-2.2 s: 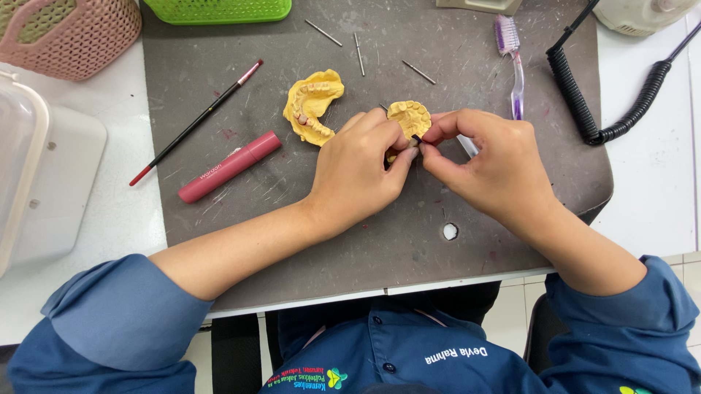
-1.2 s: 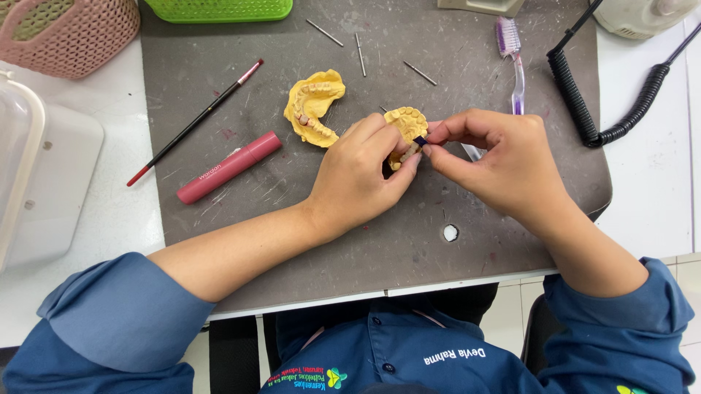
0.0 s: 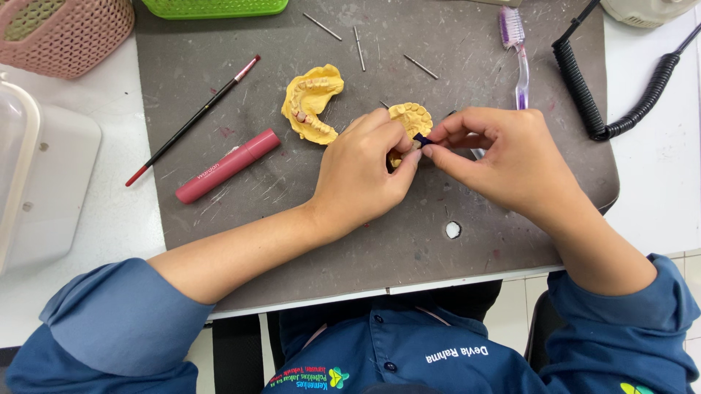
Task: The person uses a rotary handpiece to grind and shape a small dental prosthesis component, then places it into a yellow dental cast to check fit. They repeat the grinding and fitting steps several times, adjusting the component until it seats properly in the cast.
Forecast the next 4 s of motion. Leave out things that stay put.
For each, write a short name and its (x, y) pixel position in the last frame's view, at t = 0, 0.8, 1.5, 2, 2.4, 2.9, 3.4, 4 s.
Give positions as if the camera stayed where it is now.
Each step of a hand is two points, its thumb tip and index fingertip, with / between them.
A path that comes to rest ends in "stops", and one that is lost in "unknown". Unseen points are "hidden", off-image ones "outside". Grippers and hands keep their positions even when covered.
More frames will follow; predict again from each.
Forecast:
blue and red articulating paper: (423, 140) (451, 137) (427, 132) (423, 132) stops
left hand: (416, 157)/(398, 155) (414, 152)/(396, 153) (405, 156)/(398, 144) stops
right hand: (434, 152)/(437, 135) (461, 150)/(462, 136) (432, 145)/(435, 141) (428, 144)/(429, 141) (427, 144)/(427, 137) stops

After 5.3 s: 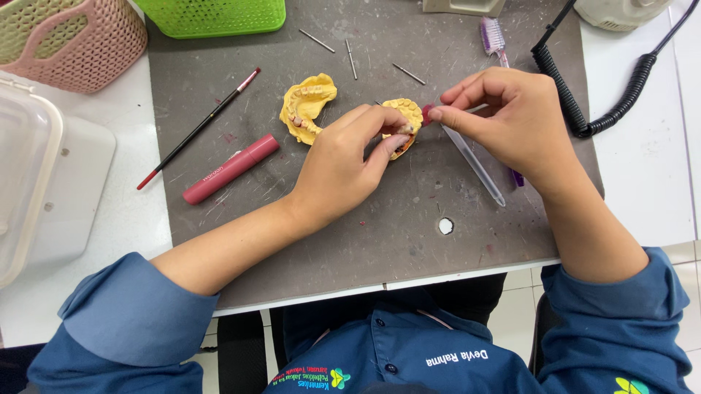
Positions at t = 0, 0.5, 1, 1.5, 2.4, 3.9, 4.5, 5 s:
small tooth-colored dental prosthesis: (405, 129) (418, 174) (405, 187) (398, 183) (392, 178) (342, 155) (294, 146) (299, 157)
left hand: (400, 140)/(398, 127) (409, 184)/(417, 170) (399, 196)/(401, 188) (395, 192)/(397, 184) (385, 188)/(390, 177) (337, 165)/(343, 153) (299, 149)/(300, 137) (302, 158)/(306, 146)
right hand: (440, 110)/(452, 111) outside/(594, 27) outside/(453, 24) outside outside outside outside outside

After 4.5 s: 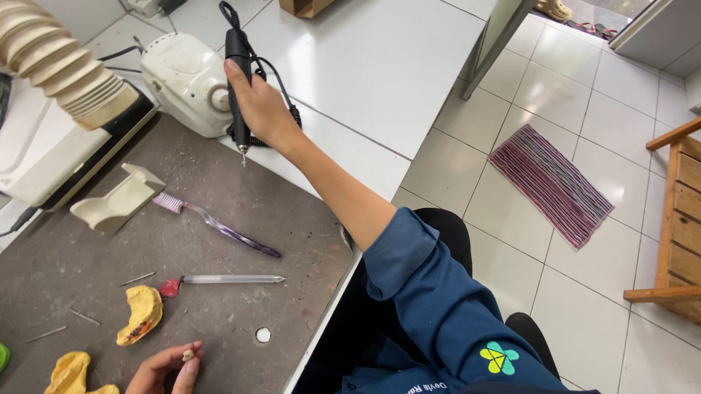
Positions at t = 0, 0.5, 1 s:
small tooth-colored dental prosthesis: (188, 355) (202, 356) (212, 344)
left hand: (195, 353)/(186, 344) (205, 354)/(199, 343) (214, 358)/(210, 345)
right hand: (230, 64)/(236, 103) (235, 64)/(236, 106) (247, 60)/(242, 88)

